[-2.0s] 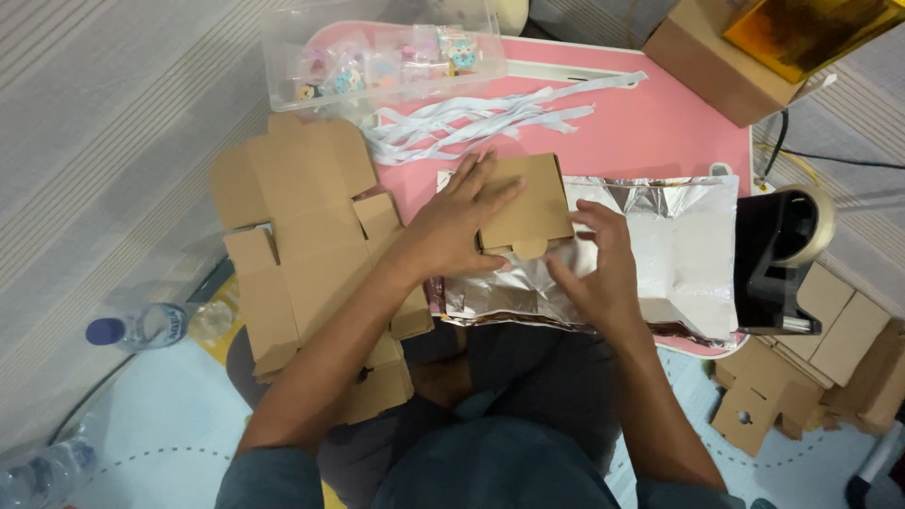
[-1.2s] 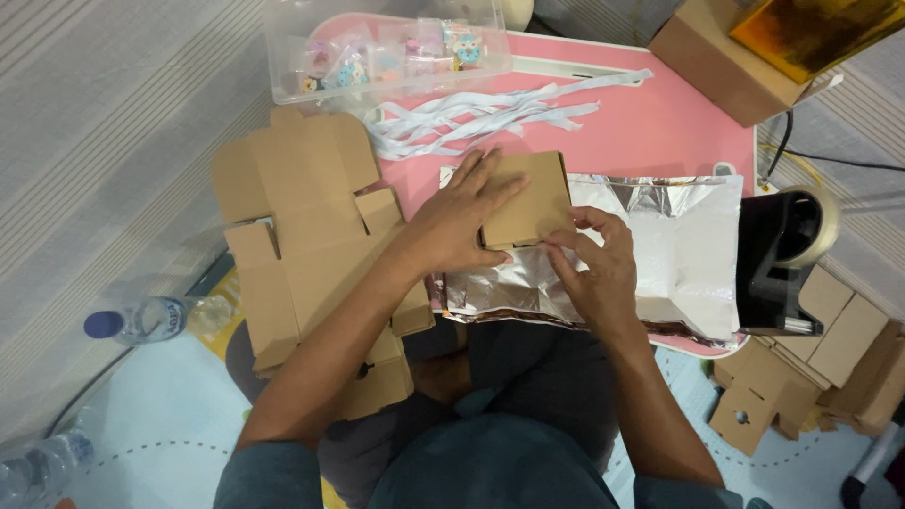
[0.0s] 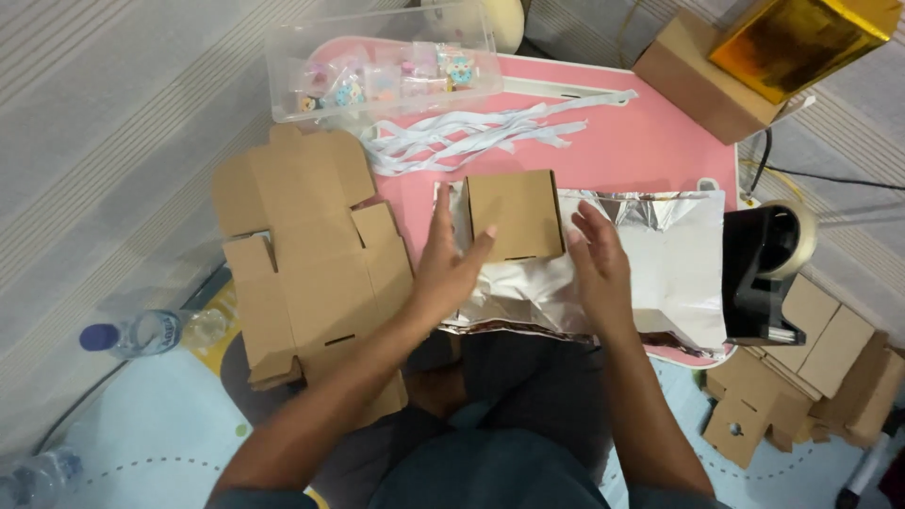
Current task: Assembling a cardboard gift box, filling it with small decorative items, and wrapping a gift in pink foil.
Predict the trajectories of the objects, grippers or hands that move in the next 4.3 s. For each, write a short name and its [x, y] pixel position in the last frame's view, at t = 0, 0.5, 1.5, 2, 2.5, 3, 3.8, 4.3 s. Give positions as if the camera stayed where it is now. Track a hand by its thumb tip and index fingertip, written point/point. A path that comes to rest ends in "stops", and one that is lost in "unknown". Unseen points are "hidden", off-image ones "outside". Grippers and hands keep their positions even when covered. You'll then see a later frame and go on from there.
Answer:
small brown cardboard box: [513, 216] [514, 217] [600, 228] [644, 236] [670, 235] [627, 233] [626, 229] [578, 254]
left hand: [494, 226]/[443, 179] [507, 251]/[462, 207] [449, 262]/[458, 223] [464, 273]/[439, 230] [453, 278]/[453, 235] [456, 267]/[439, 226] [447, 262]/[434, 231] [445, 260]/[433, 229]
right hand: [572, 237]/[580, 208] [547, 233]/[562, 198] [645, 261]/[656, 222] [689, 281]/[682, 247] [719, 279]/[696, 244] [673, 274]/[663, 242] [673, 272]/[665, 240] [618, 283]/[624, 249]

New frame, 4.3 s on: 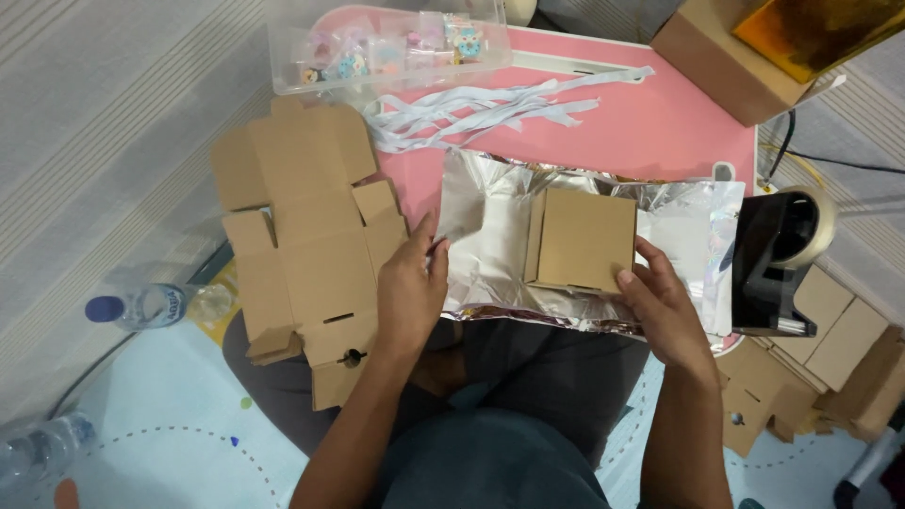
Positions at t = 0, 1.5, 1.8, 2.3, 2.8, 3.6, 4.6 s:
small brown cardboard box: [583, 242] [567, 241] [560, 241] [558, 241] [559, 244] [565, 244] [571, 244]
left hand: [444, 245]/[432, 212] [467, 256]/[472, 211] [468, 257]/[477, 208] [471, 258]/[478, 210] [470, 258]/[477, 210] [453, 250]/[460, 203] [539, 261]/[551, 201]
right hand: [623, 273]/[632, 238] [572, 305]/[593, 204] [567, 303]/[584, 204] [563, 302]/[583, 203] [566, 306]/[583, 209] stops

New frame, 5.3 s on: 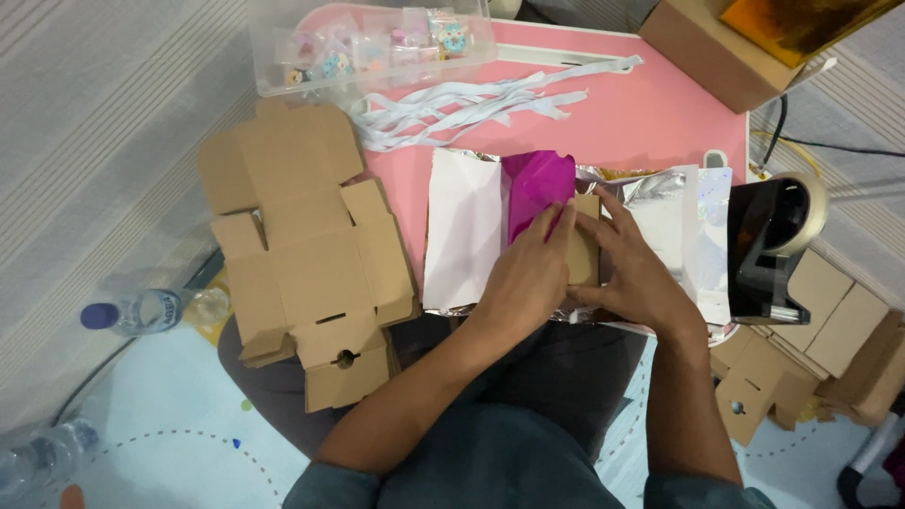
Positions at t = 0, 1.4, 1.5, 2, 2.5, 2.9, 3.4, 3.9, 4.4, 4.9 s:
left hand: [562, 260]/[573, 200] [550, 262]/[551, 245] [551, 262]/[552, 245] [550, 263]/[550, 246] [549, 263]/[548, 247] [552, 264]/[549, 245] [553, 268]/[558, 212] [552, 264]/[565, 212] stops
right hand: [568, 299]/[573, 219] [565, 298]/[581, 212] [576, 294]/[606, 230] [536, 336]/[537, 299] [528, 337]/[530, 301] [513, 417]/[490, 376] [576, 308]/[590, 250] [575, 296]/[585, 250] [575, 302]/[583, 255] [627, 286]/[650, 229]

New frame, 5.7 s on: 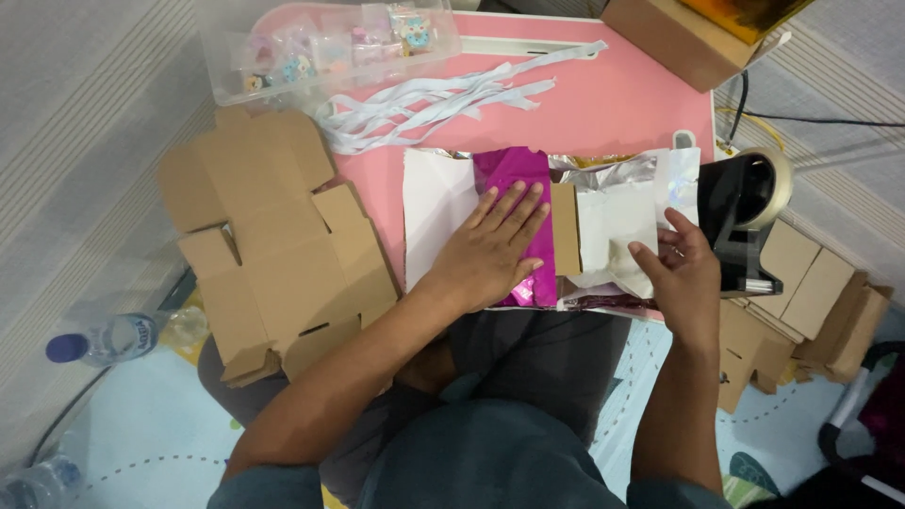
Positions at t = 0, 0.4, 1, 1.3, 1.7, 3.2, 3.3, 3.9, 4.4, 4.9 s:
left hand: [539, 262]/[543, 207] [538, 261]/[543, 208] [538, 264]/[542, 208] [537, 263]/[542, 208] [536, 263]/[541, 205] [526, 268]/[539, 193] [524, 269]/[538, 189] [531, 250]/[550, 190] [526, 243]/[546, 190] [526, 241]/[542, 185]
right hand: [633, 248]/[670, 216] [629, 237]/[653, 207] [589, 239]/[599, 209] [567, 241]/[581, 205] [548, 245]/[564, 201] [549, 248]/[541, 212] [548, 250]/[543, 212] [556, 243]/[552, 220] [557, 301]/[588, 276] [577, 292]/[582, 298]

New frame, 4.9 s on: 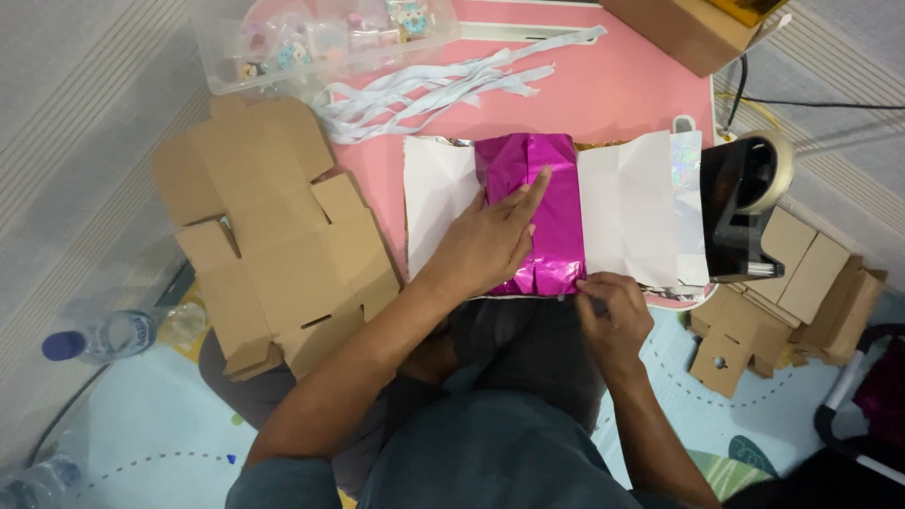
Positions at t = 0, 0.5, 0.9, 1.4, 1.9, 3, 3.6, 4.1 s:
left hand: [527, 229]/[543, 171] [543, 245]/[548, 210] [546, 248]/[545, 210] [550, 257]/[543, 212] [517, 255]/[525, 218] [531, 251]/[522, 223] [525, 244]/[519, 222] [493, 300]/[470, 258]
right hand: [579, 280]/[583, 286] [599, 247]/[587, 219] [567, 176]/[564, 149] [573, 242]/[558, 227] [576, 245]/[557, 231] [567, 251]/[553, 231] [544, 257]/[539, 224] [549, 249]/[539, 220]

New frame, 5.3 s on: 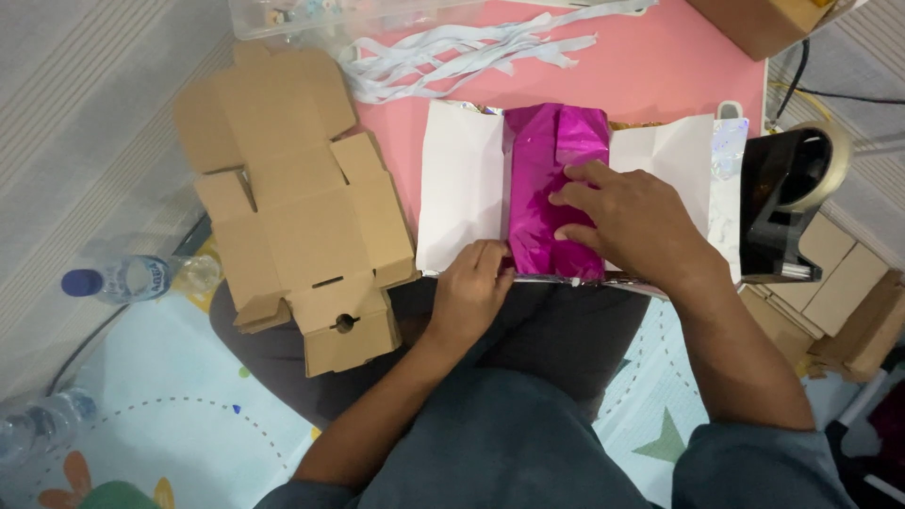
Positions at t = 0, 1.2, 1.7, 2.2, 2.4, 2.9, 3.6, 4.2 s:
left hand: [509, 267]/[507, 255] [528, 285]/[529, 267] [524, 278]/[524, 252] [546, 284]/[544, 259] [569, 331]/[587, 312] [513, 250]/[521, 240] [536, 245]/[533, 250] [576, 293]/[578, 281]

